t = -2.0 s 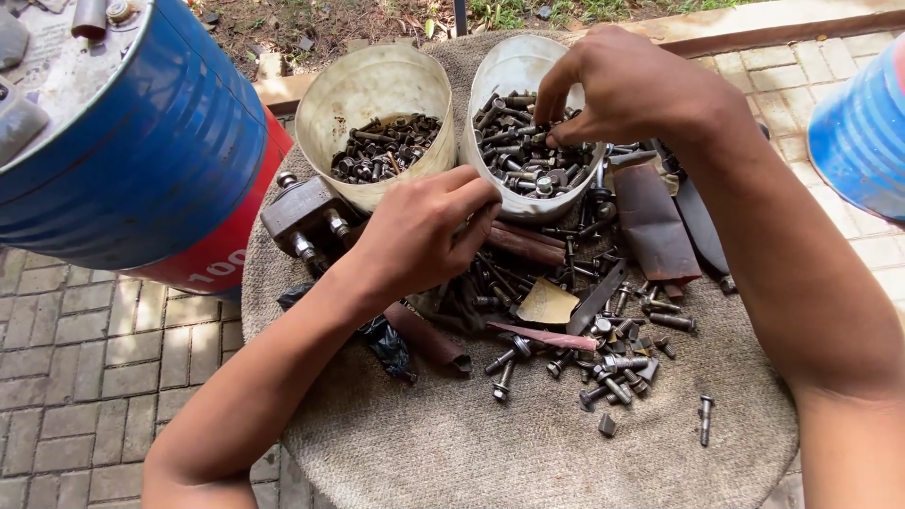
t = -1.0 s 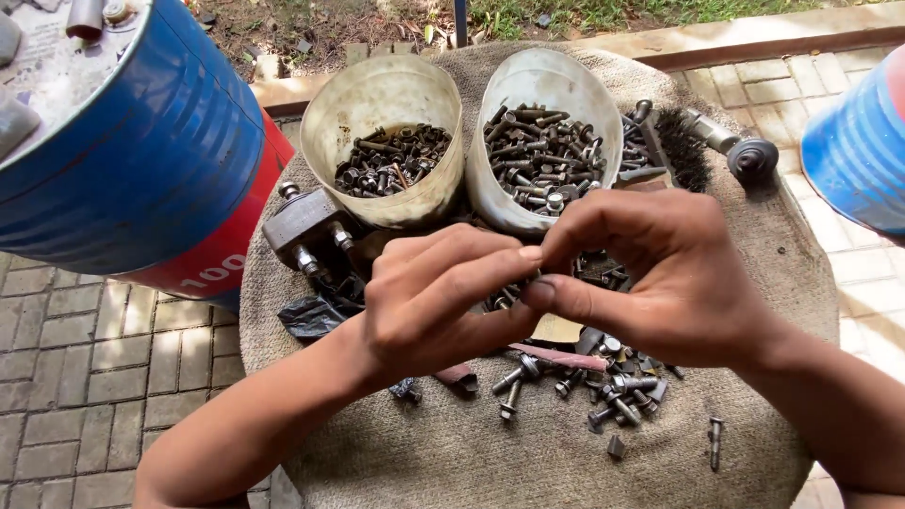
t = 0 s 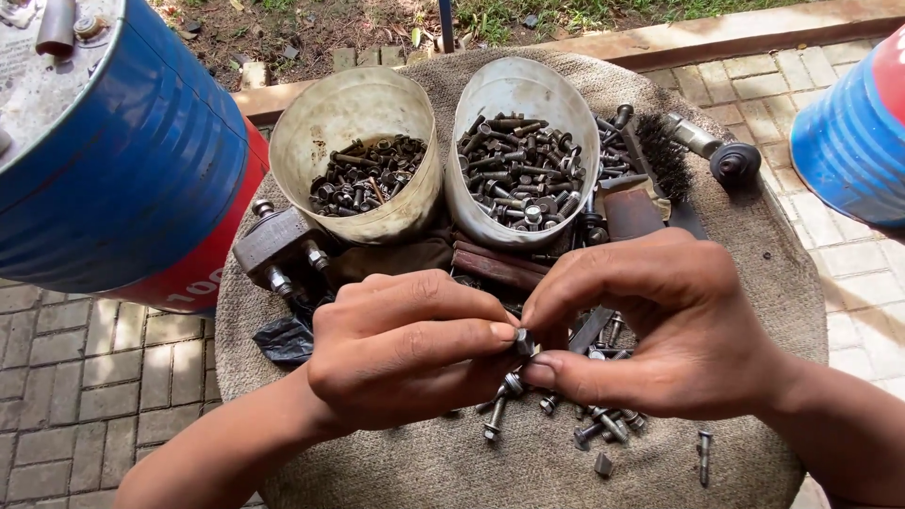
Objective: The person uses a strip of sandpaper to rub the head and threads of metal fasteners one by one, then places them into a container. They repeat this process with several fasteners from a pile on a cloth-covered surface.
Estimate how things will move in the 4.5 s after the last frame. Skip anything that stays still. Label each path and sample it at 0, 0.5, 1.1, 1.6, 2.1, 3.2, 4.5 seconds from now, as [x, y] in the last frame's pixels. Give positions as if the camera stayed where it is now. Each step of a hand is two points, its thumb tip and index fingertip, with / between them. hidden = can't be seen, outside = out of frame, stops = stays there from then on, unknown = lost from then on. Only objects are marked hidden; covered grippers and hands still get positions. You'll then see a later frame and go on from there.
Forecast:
hex-head metal bolt: [523, 344] [515, 298] [514, 236] [514, 237] [527, 269] [499, 240] [511, 248]
small gray sandpaper piece with yellow backing: [537, 344] [537, 344] [537, 344] [537, 321] [554, 271] hidden [549, 279]
left hand: [518, 360]/[508, 330] [515, 306]/[506, 284] [517, 245]/[508, 227] [511, 248]/[506, 233] [533, 285]/[529, 261] [501, 250]/[491, 235] [510, 258]/[499, 251]
right hand: [523, 383]/[527, 333] [512, 318]/[522, 298] [551, 320]/[554, 299] [548, 320]/[552, 315] [534, 262]/[563, 258] [516, 305]/[528, 295] [523, 347]/[536, 342]

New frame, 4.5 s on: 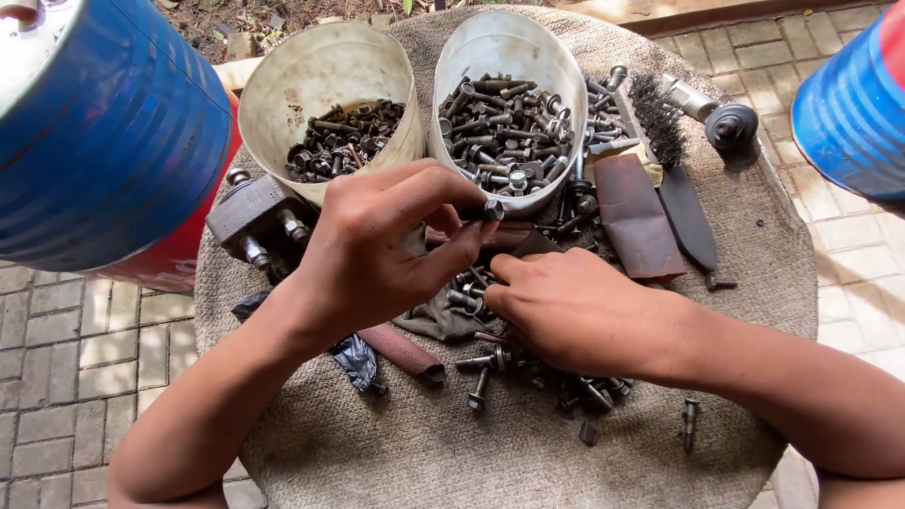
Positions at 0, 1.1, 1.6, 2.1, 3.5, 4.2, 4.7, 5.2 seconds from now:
hex-head metal bolt: [491, 211] [485, 225] [475, 219] [464, 193] [491, 259] [496, 261] [482, 232] [477, 242]
left hand: [490, 221]/[478, 213] [480, 237]/[467, 232] [464, 230]/[456, 223] [463, 212]/[455, 197] [480, 263]/[462, 277] [481, 263]/[473, 278] [462, 242]/[466, 237] [466, 252]/[448, 244]
right hand: [510, 318]/[523, 313] [466, 273]/[483, 267] [479, 271]/[498, 269] [509, 256]/[507, 214] [505, 260]/[503, 252] [510, 250]/[513, 241] [514, 249]/[506, 238] [559, 269]/[582, 245]

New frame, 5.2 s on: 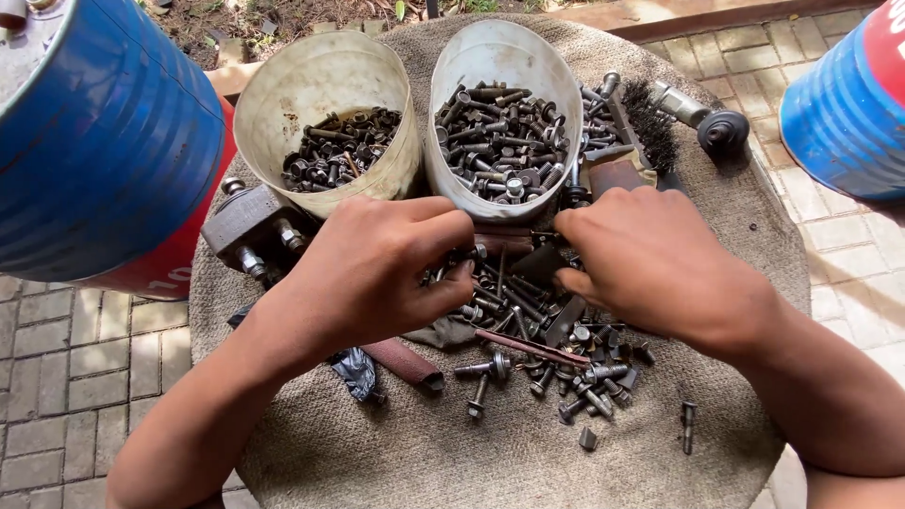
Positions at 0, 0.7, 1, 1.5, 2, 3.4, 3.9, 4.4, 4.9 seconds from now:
hex-head metal bolt: [475, 252] [498, 260] [477, 269] [449, 285] [437, 283] [526, 298] [497, 257] [492, 257] [496, 274]
small gray sandpaper piece with yellow backing: [537, 263] [512, 238] [498, 242] [490, 274] [490, 274] hidden [485, 283] [507, 269] [502, 283]
folded reddish-brown sandpaper sheet: [617, 177] [617, 177] [617, 177] [650, 281] [650, 284] [705, 231] [679, 214] stops
left hand: [464, 261]/[446, 254] [490, 270]/[490, 256] [470, 280]/[478, 264] [463, 303]/[451, 290] [452, 298]/[440, 285] [525, 316]/[520, 298] [483, 269]/[492, 258] [482, 270]/[487, 264] [498, 287]/[499, 275]
right hand: [556, 275]/[578, 252] [506, 243]/[503, 233] [556, 276]/[586, 274] [579, 264]/[565, 273] [550, 282]/[584, 278] [556, 307]/[569, 307] [517, 313]/[508, 314] [518, 289]/[521, 289] [499, 278]/[502, 266]

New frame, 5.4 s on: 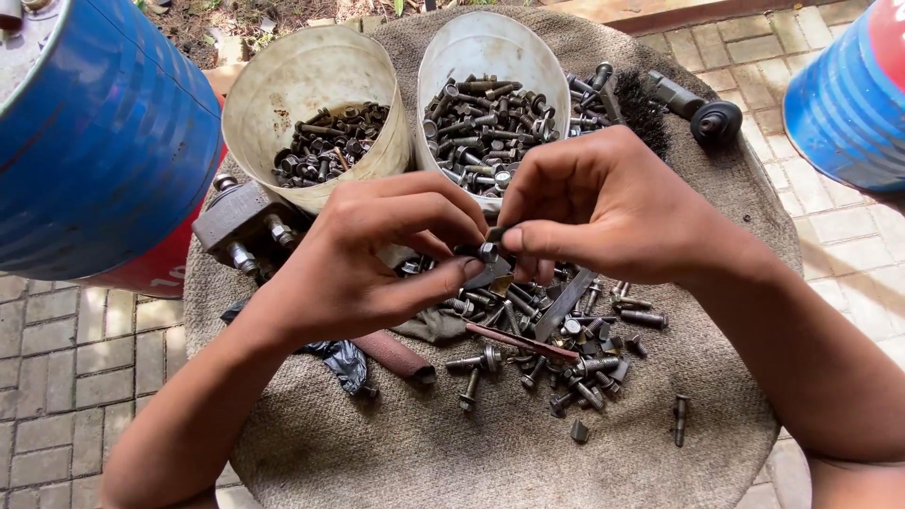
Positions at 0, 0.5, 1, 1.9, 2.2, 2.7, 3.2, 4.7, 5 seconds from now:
hex-head metal bolt: [485, 252] [477, 237] [479, 239] [487, 262] [484, 260] [490, 248] [500, 242] [471, 222] [452, 193]
small gray sandpaper piece with yellow backing: [491, 270] [479, 266] [478, 267] hidden hidden hidden [474, 261] stops
left hand: [484, 267]/[479, 257] [473, 254]/[475, 228] [469, 251]/[467, 235] [476, 271]/[474, 272] [471, 271]/[471, 260] [475, 252]/[478, 230] [496, 260]/[495, 219] [473, 240]/[469, 195] [462, 214]/[460, 165]
right hand: [499, 248]/[497, 238] [506, 268]/[500, 232] [498, 258]/[494, 231] [508, 257]/[504, 252] [524, 240]/[526, 228] [492, 255]/[497, 241] [500, 238]/[504, 231] [507, 250]/[514, 242] [543, 307]/[548, 300]

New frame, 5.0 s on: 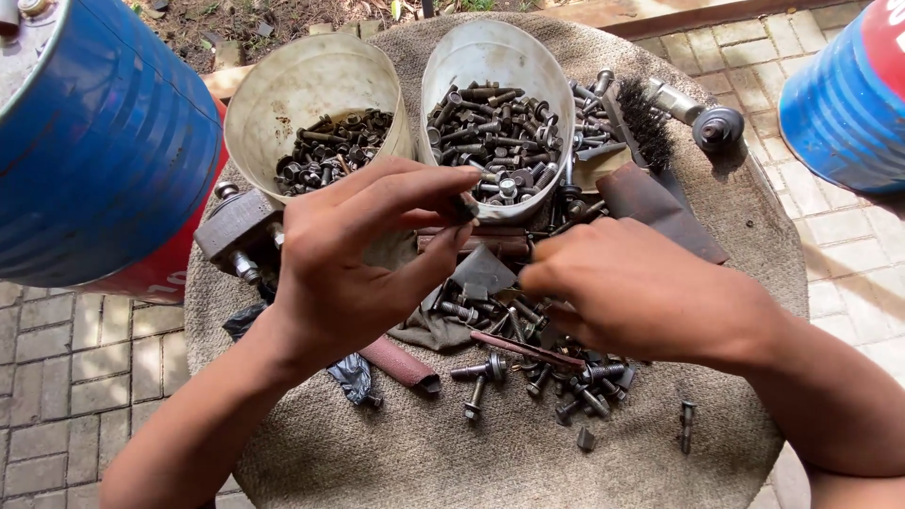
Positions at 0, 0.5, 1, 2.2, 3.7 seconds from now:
hex-head metal bolt: [462, 206] [486, 248] [496, 263] [498, 276] [500, 274]
long dark gray sandpaper strip: [552, 334] [571, 301] [592, 265] [560, 283] [539, 302]
left hand: [472, 227]/[470, 178] [487, 257]/[488, 225] [487, 267]/[491, 238] [483, 286]/[485, 261] [467, 288]/[482, 267]
right hand: [550, 316]/[555, 309] [560, 335]/[567, 325] [562, 285]/[548, 267] [541, 306]/[537, 254] [534, 319]/[522, 277]

